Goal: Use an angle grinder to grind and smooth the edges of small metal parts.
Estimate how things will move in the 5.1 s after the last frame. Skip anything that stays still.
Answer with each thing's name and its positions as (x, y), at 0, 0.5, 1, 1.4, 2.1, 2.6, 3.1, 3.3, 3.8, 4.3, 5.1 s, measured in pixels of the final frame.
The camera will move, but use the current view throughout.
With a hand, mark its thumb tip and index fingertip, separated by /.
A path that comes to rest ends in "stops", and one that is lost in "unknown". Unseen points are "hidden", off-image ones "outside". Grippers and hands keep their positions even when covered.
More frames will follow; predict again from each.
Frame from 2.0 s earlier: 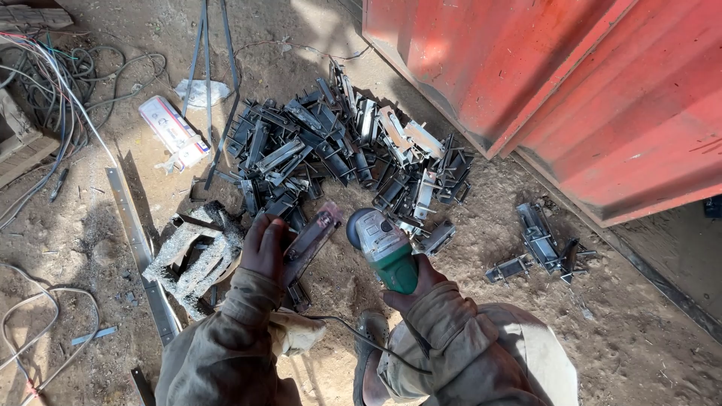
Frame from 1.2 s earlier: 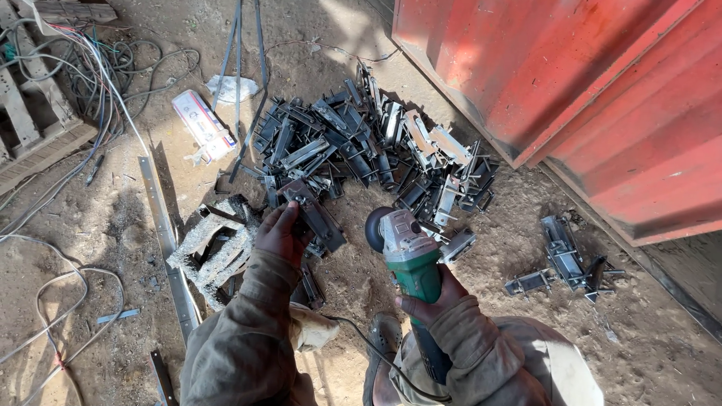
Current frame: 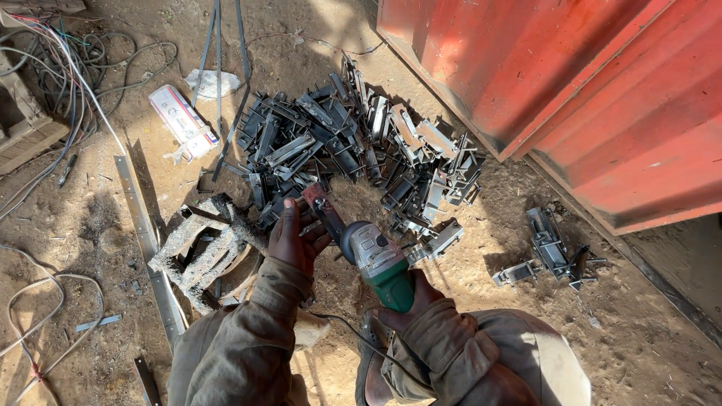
green and silver angle grinder: (387, 274) (384, 274) (390, 272) (389, 272) (394, 266) (399, 264) (392, 268) (388, 272) (388, 276) (390, 271) (391, 270)
dark steel bracket with pins: (327, 218) (329, 218) (334, 221) (331, 218) (341, 225) (348, 229) (315, 218) (318, 220) stops
left hand: (289, 202)/(313, 198) (289, 204)/(311, 199) (294, 204)/(318, 200) (292, 204)/(313, 199) (303, 206)/(327, 204) (305, 209)/(335, 207) (283, 198)/(293, 203) (292, 204)/(295, 205) (293, 207)/(297, 206) (300, 207)/(295, 201) (292, 208)/(297, 205)

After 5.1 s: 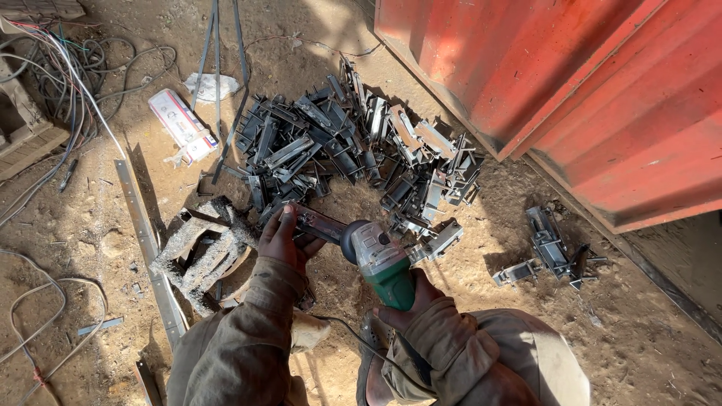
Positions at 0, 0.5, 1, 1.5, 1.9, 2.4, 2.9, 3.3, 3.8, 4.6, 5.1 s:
green and silver angle grinder: (389, 271) (388, 271) (389, 270) (390, 268) (389, 269) (398, 266) (411, 261) (406, 274) (412, 288) (400, 294) (402, 293)
dark steel bracket with pins: (319, 224) (322, 225) (328, 227) (329, 229) (327, 224) (327, 230) outside outside outside outside outside
left hand: (289, 210)/(294, 207) (300, 210)/(306, 210) (304, 210)/(310, 205) (311, 210)/(314, 206) (313, 212)/(311, 203) (290, 204)/(297, 203) (148, 390)/(136, 358) outside/(204, 388) outside outside outside
right hand: (377, 311)/(405, 277) (377, 308)/(401, 273) (375, 308)/(402, 277) (378, 306)/(402, 277) (376, 306)/(400, 278) (385, 302)/(409, 275) (396, 298)/(416, 265) (390, 315)/(408, 288) (397, 333)/(414, 296) (387, 336)/(408, 301) (390, 336)/(412, 303)

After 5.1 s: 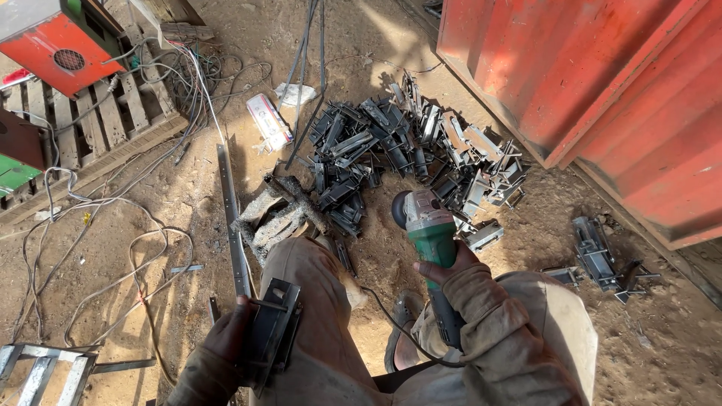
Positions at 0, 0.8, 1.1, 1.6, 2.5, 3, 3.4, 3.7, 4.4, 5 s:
dark steel bracket with pins: (271, 330) (271, 313) (309, 231) (351, 196) (360, 202) (365, 200) (366, 198) (368, 200) (370, 203) (380, 204)
left hand: (244, 295)/(269, 318) (238, 273)/(285, 285) (285, 209)/(288, 208) (339, 166)/(354, 186) (350, 176)/(358, 206) (354, 177)/(356, 203) (355, 176)/(359, 198) (358, 179)/(362, 201) (361, 178)/(362, 203) (370, 183)/(371, 201)
right hand: (418, 264)/(440, 249) (419, 262)/(441, 246) (423, 263)/(429, 253) (419, 260)/(423, 253) (419, 266)/(423, 258) (421, 265)/(420, 252) (420, 268)/(420, 254) (422, 269)/(427, 254) stops

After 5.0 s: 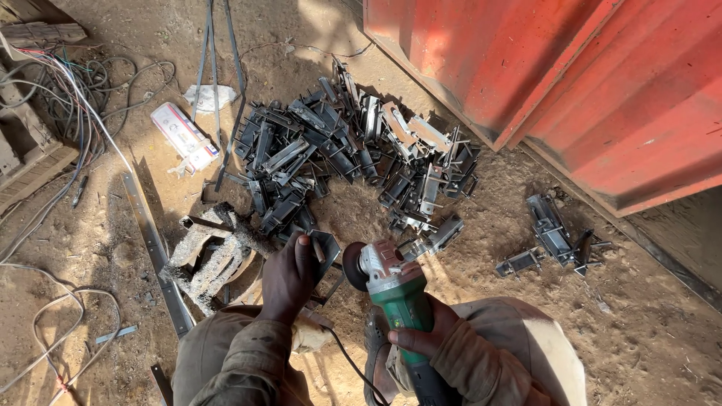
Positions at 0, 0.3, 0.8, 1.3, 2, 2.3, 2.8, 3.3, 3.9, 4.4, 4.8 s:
green and silver angle grinder: (399, 295) (394, 293) (401, 285) (402, 282) (399, 287) (396, 287) (394, 288) (393, 293) (393, 292) (391, 295) (384, 301)
dark steel bracket with pins: (323, 262) (326, 264) (317, 277) (319, 280) (319, 283) (319, 284) (319, 278) (309, 269) (309, 266) (316, 276) (316, 274)
left hand: (305, 241)/(312, 256) (309, 242)/(316, 258) (307, 236)/(317, 268) (311, 238)/(319, 265) (310, 239)/(328, 271) (309, 240)/(326, 268) (303, 235)/(324, 262) (288, 232)/(314, 242) (285, 232)/(310, 247) (297, 237)/(325, 265) (291, 234)/(319, 245)
right hand: (392, 332)/(395, 307) (385, 329)/(400, 298) (390, 323)/(411, 293) (390, 318)/(411, 292) (387, 321)/(401, 286) (385, 324)/(399, 289) (384, 327)/(402, 294) (383, 331)/(386, 305) (383, 332)/(388, 311) (383, 335)/(383, 303) (377, 341)/(378, 302)

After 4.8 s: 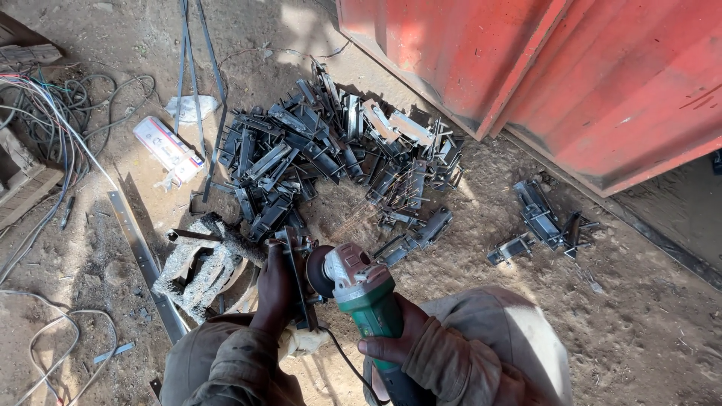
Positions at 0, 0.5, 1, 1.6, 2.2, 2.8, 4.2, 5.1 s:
dark steel bracket with pins: (299, 279) (299, 281) (304, 283) (292, 280) (268, 273) (288, 272) stops
left hand: (270, 241)/(301, 249) (279, 245)/(306, 268) (290, 252)/(305, 245) (278, 250)/(290, 255) (244, 243)/(264, 259) (272, 250)/(271, 272) (271, 237)/(278, 266) (266, 231)/(289, 265)
right hand: (362, 341)/(364, 302) (366, 335)/(371, 299) (363, 341)/(359, 298) (360, 345)/(356, 297) (371, 349)/(361, 315) (372, 342)/(370, 315) (369, 330)/(367, 302) (368, 335)/(368, 302)

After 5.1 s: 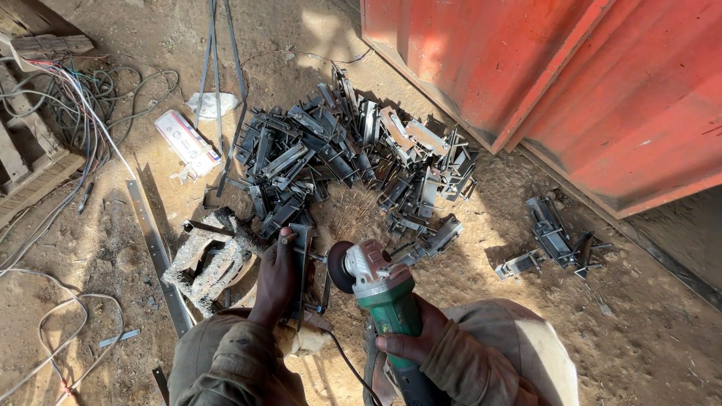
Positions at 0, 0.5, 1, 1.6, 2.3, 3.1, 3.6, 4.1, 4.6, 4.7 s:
green and silver angle grinder: (387, 297) (375, 305) (370, 310) (381, 298) (380, 303) (384, 301) (377, 307) (391, 294) (385, 304) (388, 302)
dark steel bracket with pins: (301, 271) (291, 271) (288, 266) (308, 270) (317, 268) (333, 282) (321, 272) (328, 280) (327, 295) (326, 294)
left hand: (286, 227)/(305, 262) (267, 223)/(298, 251) (250, 221)/(282, 256) (287, 236)/(312, 252) (302, 238)/(321, 255) (327, 247)/(340, 260) (325, 259)/(326, 266) (328, 255)/(346, 269) (337, 270)/(341, 281) (339, 280)/(341, 273)
right hand: (379, 337)/(380, 304) (370, 347)/(374, 305) (365, 351)/(370, 303) (370, 337)/(383, 299) (367, 340)/(394, 299) (372, 342)/(394, 296) (367, 350)/(384, 292) (376, 333)/(405, 293) (370, 340)/(398, 297) (372, 338)/(403, 298)

